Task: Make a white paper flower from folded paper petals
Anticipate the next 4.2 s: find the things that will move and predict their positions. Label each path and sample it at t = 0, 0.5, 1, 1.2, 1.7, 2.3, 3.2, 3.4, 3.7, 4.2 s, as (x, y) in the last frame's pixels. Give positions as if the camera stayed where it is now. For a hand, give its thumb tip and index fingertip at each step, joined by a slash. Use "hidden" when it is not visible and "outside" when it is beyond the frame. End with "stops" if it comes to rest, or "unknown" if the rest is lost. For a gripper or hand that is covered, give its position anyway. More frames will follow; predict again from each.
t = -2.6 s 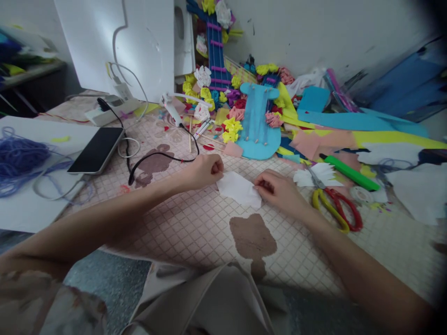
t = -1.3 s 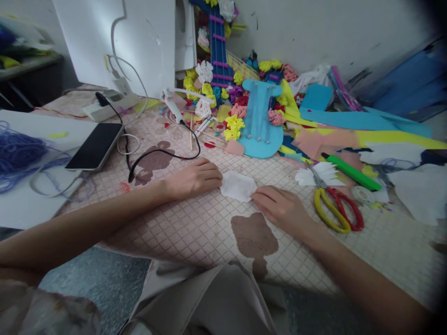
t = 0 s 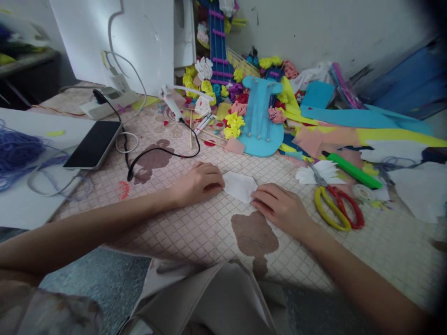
left hand: (221, 186)/(223, 188) (220, 187)/(220, 189) (221, 185)/(219, 187) (222, 185)/(219, 187) (221, 186)/(218, 187) (221, 187)/(218, 187) (223, 186)/(223, 180) (223, 185)/(222, 173) (224, 186)/(223, 181) (224, 186)/(226, 182)
right hand: (256, 202)/(251, 199) (258, 199)/(253, 200) (257, 197)/(256, 198) (255, 195)/(256, 198) (255, 194)/(258, 199) (253, 195)/(256, 198) (253, 196)/(255, 192) (254, 195)/(257, 186) (254, 196)/(254, 189) (255, 197)/(250, 186)

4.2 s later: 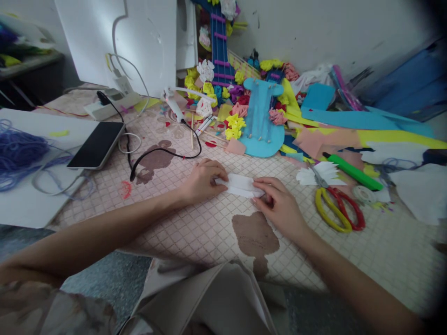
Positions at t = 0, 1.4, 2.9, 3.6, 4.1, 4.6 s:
left hand: (225, 186)/(227, 183) (230, 185)/(231, 176) (225, 186)/(233, 183) (233, 201)/(233, 186) (226, 187)/(228, 186) (227, 190)/(231, 190)
right hand: (257, 198)/(251, 187) (257, 189)/(253, 190) (260, 196)/(248, 188) (260, 197)/(251, 190) (259, 197)/(256, 197) (256, 202)/(250, 199)

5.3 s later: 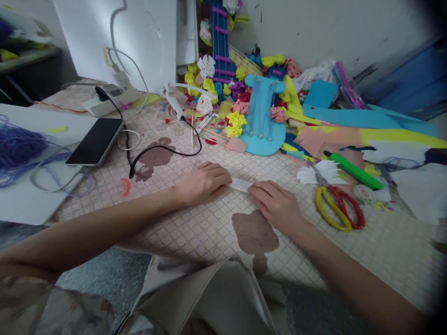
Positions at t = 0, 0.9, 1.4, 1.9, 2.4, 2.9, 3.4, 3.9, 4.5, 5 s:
white folded paper petal: (240, 184) (240, 182) (240, 183) (246, 174) (243, 175) (244, 172) (247, 170) (247, 170) (248, 170) (246, 176)
left hand: (228, 187)/(231, 184) (228, 177)/(221, 178) (227, 177)/(226, 176) (243, 176)/(242, 174) (246, 174)/(241, 179) (243, 172)/(239, 178) (239, 171)/(239, 175) (238, 170)/(239, 174) (241, 171)/(239, 176) (245, 177)/(243, 182)
right hand: (256, 196)/(248, 194) (256, 183)/(258, 189) (254, 186)/(255, 187) (255, 175)/(254, 176) (247, 173)/(248, 174) (255, 168)/(253, 172) (256, 172)/(258, 170) (264, 169)/(265, 170) (269, 162)/(264, 168) (256, 169)/(257, 173)

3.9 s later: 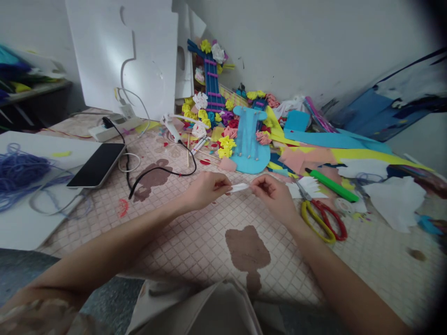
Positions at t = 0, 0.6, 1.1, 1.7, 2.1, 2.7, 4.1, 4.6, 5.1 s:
white folded paper petal: (237, 188) (238, 188) (236, 194) (245, 186) (248, 184) (245, 185) (240, 185) (300, 171) (302, 181)
left hand: (229, 188)/(230, 192) (232, 189)/(231, 194) (235, 195)/(234, 200) (231, 195)/(233, 191) (227, 201)/(231, 189) (235, 195)/(232, 198) (242, 186)/(239, 188) (303, 171)/(302, 175) (313, 177)/(308, 174)
right hand: (252, 187)/(253, 188) (255, 181)/(252, 186) (245, 187)/(246, 191) (259, 178)/(261, 179) (262, 177)/(264, 179) (258, 179)/(259, 181) (280, 178)/(278, 182) (317, 209)/(318, 204) (313, 211)/(320, 200)

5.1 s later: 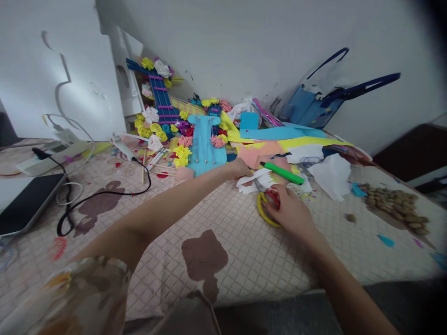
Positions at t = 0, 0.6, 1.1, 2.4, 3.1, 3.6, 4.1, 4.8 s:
white folded paper petal: (254, 176) (253, 178) (252, 178) (251, 177) (250, 173) (230, 174) (201, 180) (204, 182)
scissors with red and yellow handles: (267, 199) (277, 195) (285, 199) (280, 203) stops
left hand: (259, 171)/(258, 169) (252, 181)/(251, 180) (253, 180)/(251, 181) unknown
right hand: (266, 201)/(271, 190) (274, 198)/(283, 189) (282, 199)/(294, 192) (258, 177)/(253, 174) (253, 173)/(252, 174) (236, 178)/(241, 179) (206, 188)/(211, 191) (211, 190)/(215, 194)

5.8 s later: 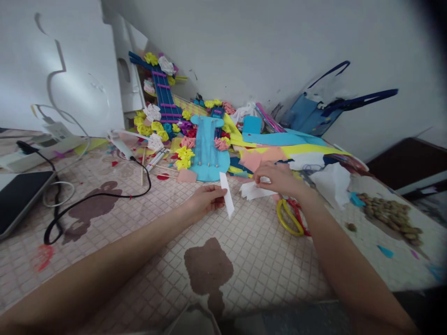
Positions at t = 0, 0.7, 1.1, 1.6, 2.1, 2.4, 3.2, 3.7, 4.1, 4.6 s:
white folded paper petal: (227, 195) (227, 196) (227, 196) (225, 194) (227, 195) (226, 198) (218, 192) (215, 189) (216, 196) (216, 197)
white folded paper petal: (260, 183) (256, 186) (256, 184) (237, 192) (234, 195) (230, 199) (220, 193) (216, 190) (217, 197) (217, 198)
left hand: (230, 191)/(226, 193) (231, 192)/(224, 195) (230, 192)/(224, 195) (228, 191)/(223, 194) (228, 190)/(226, 195) (230, 192)/(228, 197) (222, 185)/(222, 189) (220, 183)/(220, 187) (220, 182)/(224, 185) (210, 169)/(220, 173)
right hand: (256, 184)/(258, 186) (254, 187)/(251, 187) (255, 186)/(261, 186) (235, 186)/(240, 189) (232, 189)/(236, 192) (228, 193)/(233, 196) (226, 192)/(220, 181) (221, 195)/(221, 183) (215, 201)/(219, 208) (216, 202)/(218, 207)

